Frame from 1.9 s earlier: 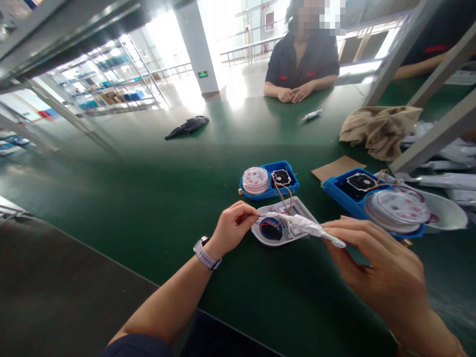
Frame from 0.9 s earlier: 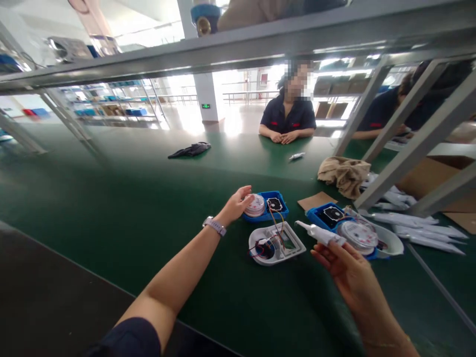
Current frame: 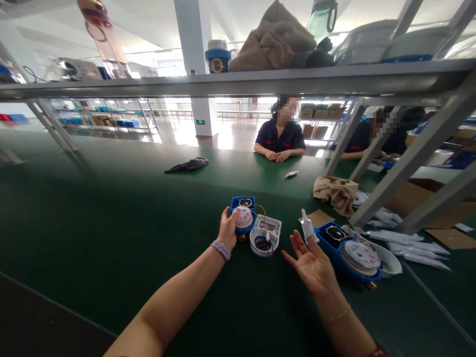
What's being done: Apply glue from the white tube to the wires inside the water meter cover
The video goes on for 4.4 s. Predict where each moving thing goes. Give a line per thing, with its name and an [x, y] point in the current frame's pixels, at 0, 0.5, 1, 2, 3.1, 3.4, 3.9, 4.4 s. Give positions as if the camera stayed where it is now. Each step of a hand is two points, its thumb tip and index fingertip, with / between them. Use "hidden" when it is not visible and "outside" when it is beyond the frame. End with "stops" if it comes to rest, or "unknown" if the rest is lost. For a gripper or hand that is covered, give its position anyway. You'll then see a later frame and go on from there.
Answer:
white glue tube: [308, 228] [379, 235] [440, 252] [371, 245] [384, 243] [369, 246] [345, 256] [342, 269]
blue water meter body: [242, 214] [250, 188] [255, 167] stops
white meter cover with wires: [265, 236] [260, 191] [256, 162] stops
blue water meter body: [350, 252] [350, 252] [350, 252] [302, 245] [282, 234] stops
white meter cover with wires: [385, 259] [385, 259] [385, 259] [331, 247] [296, 277] [292, 282] stops
right hand: [309, 236]/[308, 234] [373, 237]/[369, 239] [418, 256]/[423, 258] [378, 253]/[366, 248] [385, 252]/[381, 252] [373, 256]/[364, 253] [349, 265]/[340, 263] [346, 273]/[340, 274]

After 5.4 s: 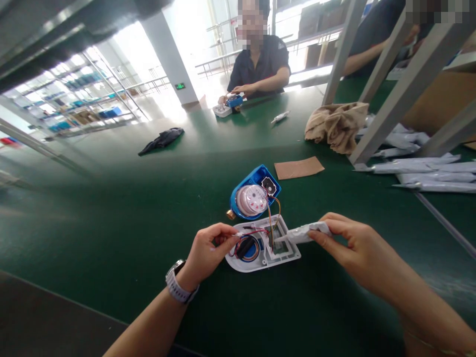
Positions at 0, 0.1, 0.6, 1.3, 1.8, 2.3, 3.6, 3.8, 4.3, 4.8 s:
white glue tube: [305, 233] [303, 233] [296, 235] [302, 237] [301, 244] [307, 241] [280, 238] [279, 239] [278, 241] [274, 245]
right hand: [306, 230]/[314, 247] [303, 230]/[311, 247] [297, 232]/[304, 249] [303, 234]/[307, 248] [301, 241]/[307, 255] [308, 238]/[313, 250] [286, 243]/[288, 246] [285, 245]/[287, 248] [285, 249]/[284, 247] [285, 251]/[281, 247]

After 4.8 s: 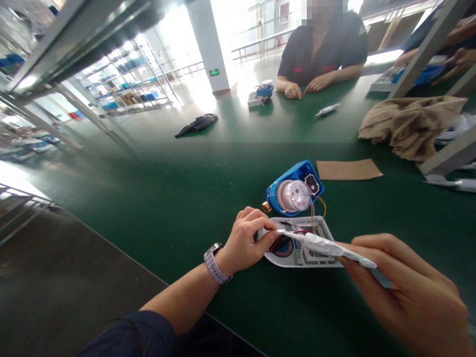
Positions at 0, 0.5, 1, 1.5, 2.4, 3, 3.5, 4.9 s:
white glue tube: [329, 248] [330, 245] [329, 244] [327, 241] [343, 245] [334, 241] [342, 244] [342, 237]
left hand: [278, 232]/[276, 235] [275, 227]/[275, 234] [274, 226]/[273, 238] [273, 224]/[270, 243] [276, 234]/[274, 236] [273, 233]/[276, 231] [269, 229]/[267, 225] [276, 232]/[270, 233]
right hand: [343, 258]/[337, 252] [341, 255]/[334, 248] [339, 253]/[334, 248] [336, 251]/[332, 248] [356, 252]/[351, 257] [347, 246]/[341, 249] [346, 251]/[347, 256] [350, 242]/[354, 247]

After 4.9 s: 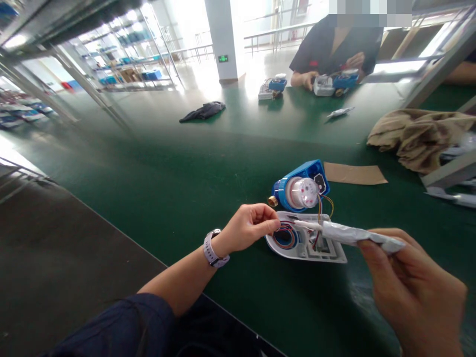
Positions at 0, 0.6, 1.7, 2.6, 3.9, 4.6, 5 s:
white glue tube: [353, 236] [359, 233] [351, 242] [357, 236] [341, 236] [337, 235] [369, 241]
left hand: [286, 225]/[279, 226] [286, 223]/[278, 225] [287, 227]/[281, 230] [288, 226]/[282, 228] [283, 214]/[278, 222] [282, 216]/[278, 221] [286, 229]/[279, 229]
right hand: [361, 241]/[362, 245] [365, 237]/[363, 240] [361, 248]/[354, 252] [366, 240]/[361, 246] [351, 245]/[351, 247] [345, 243]/[346, 243] [375, 240]/[374, 250]

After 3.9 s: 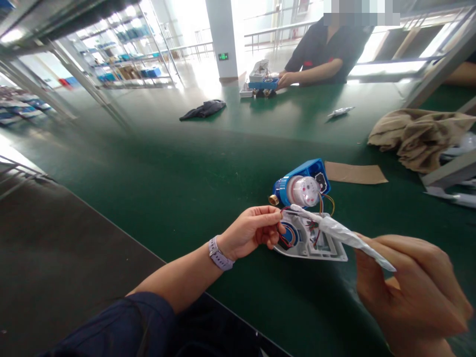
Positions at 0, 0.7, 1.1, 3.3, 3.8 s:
white glue tube: [342, 234] [338, 233] [370, 239] [363, 245] [362, 246]
left hand: [284, 212]/[279, 220] [284, 214]/[279, 220] [288, 227]/[280, 227] [287, 249]/[289, 251] [288, 250]/[288, 252]
right hand: [352, 243]/[352, 244] [346, 241]/[347, 241] [376, 238]/[375, 248] [367, 241]/[368, 256] [368, 243]/[368, 258]

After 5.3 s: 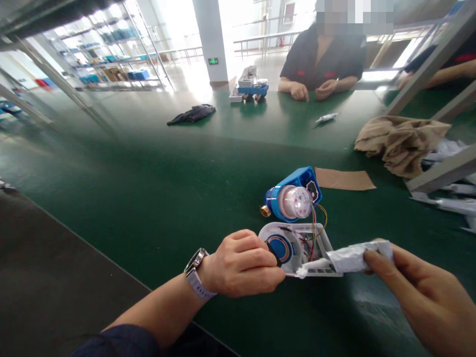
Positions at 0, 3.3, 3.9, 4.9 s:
white glue tube: [354, 258] hidden [342, 247] [347, 249]
left hand: [281, 276]/[282, 275] [268, 257]/[276, 266] [265, 224]/[265, 226] [279, 234]/[269, 236]

